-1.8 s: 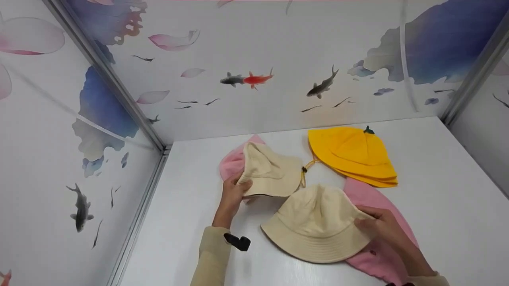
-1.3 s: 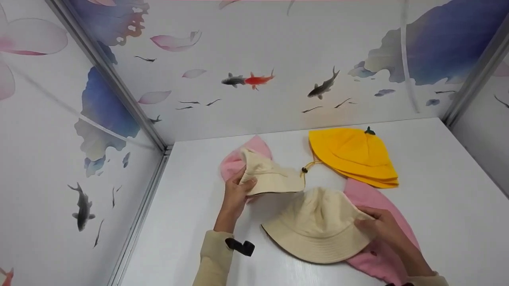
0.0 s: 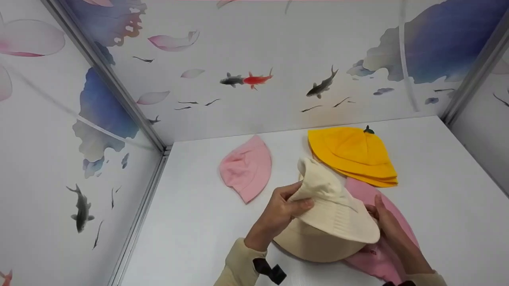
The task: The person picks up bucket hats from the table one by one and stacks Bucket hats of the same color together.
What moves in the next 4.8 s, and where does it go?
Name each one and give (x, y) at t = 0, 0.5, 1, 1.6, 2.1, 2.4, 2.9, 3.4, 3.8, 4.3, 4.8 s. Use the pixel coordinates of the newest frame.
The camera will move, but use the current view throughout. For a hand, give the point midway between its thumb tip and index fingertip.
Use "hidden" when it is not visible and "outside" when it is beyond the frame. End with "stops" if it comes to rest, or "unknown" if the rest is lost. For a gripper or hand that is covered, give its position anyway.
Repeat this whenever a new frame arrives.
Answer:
cream bucket hat: (331, 203) (337, 213) (322, 223) (314, 226) (312, 224) (312, 224) (312, 224) (311, 224) (309, 223) (308, 220) (307, 211)
beige bucket hat with dark lining: (315, 245) (306, 248) (296, 250) hidden hidden hidden hidden hidden hidden hidden hidden
left hand: (319, 191) (322, 202) (300, 209) (279, 215) (272, 215) (271, 215) (271, 212) (271, 214) (269, 211) (264, 205) (263, 203)
right hand: (370, 200) (368, 200) (362, 204) (356, 208) (356, 208) (352, 215) (351, 214) (350, 215) (346, 218) (341, 213) (338, 204)

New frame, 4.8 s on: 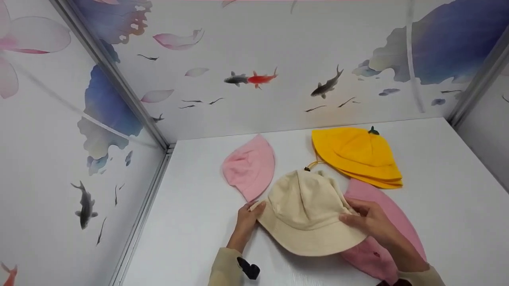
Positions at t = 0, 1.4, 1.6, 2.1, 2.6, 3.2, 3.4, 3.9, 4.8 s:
cream bucket hat: (310, 211) (303, 145) (300, 135) (296, 156) (293, 164) (292, 169) (290, 169) (293, 158) (293, 158)
light pink bucket hat: (250, 168) (248, 168) (248, 168) (242, 170) (239, 171) (234, 174) (234, 175) (239, 174) (268, 180)
left hand: (266, 203) (248, 191) (249, 193) (245, 191) (244, 187) (235, 187) (235, 184) (242, 176) (264, 183)
right hand: (342, 206) (327, 137) (325, 130) (324, 156) (314, 184) (318, 190) (328, 183) (314, 184) (321, 170)

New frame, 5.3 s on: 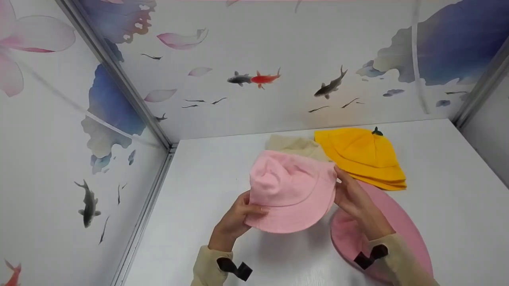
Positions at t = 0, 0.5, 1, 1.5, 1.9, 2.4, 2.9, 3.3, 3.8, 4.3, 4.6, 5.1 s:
light pink bucket hat: (289, 191) (290, 193) (287, 194) (283, 203) (278, 210) stops
pink bucket hat with strawberry emblem: (385, 231) (385, 231) (385, 231) (385, 231) (385, 231) (385, 231) (385, 231) (385, 231) (385, 231) (388, 240) (389, 243) (393, 250)
left hand: (274, 200) (257, 193) (246, 196) (257, 206) (252, 208) (252, 209) (248, 210) (246, 210) (244, 209) stops
right hand: (333, 165) (335, 176) (335, 189) (328, 196) (323, 210) (322, 212) (334, 205) (346, 196) (352, 201) (355, 201) (352, 200) (359, 206)

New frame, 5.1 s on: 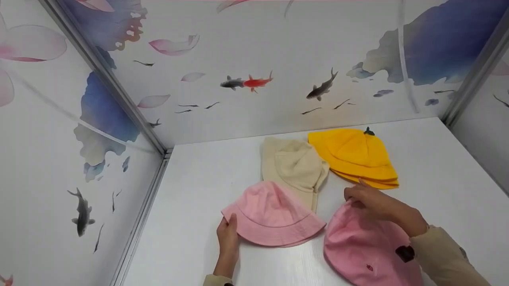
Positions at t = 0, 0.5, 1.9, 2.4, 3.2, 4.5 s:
light pink bucket hat: (271, 214) (270, 215) (273, 245) hidden hidden hidden
pink bucket hat with strawberry emblem: (369, 243) (363, 245) (270, 204) (270, 206) (277, 217) (343, 218)
left hand: (238, 211) (238, 212) (231, 215) (240, 215) (244, 219) (290, 226)
right hand: (353, 205) (347, 207) (302, 178) (297, 184) (311, 202) (368, 211)

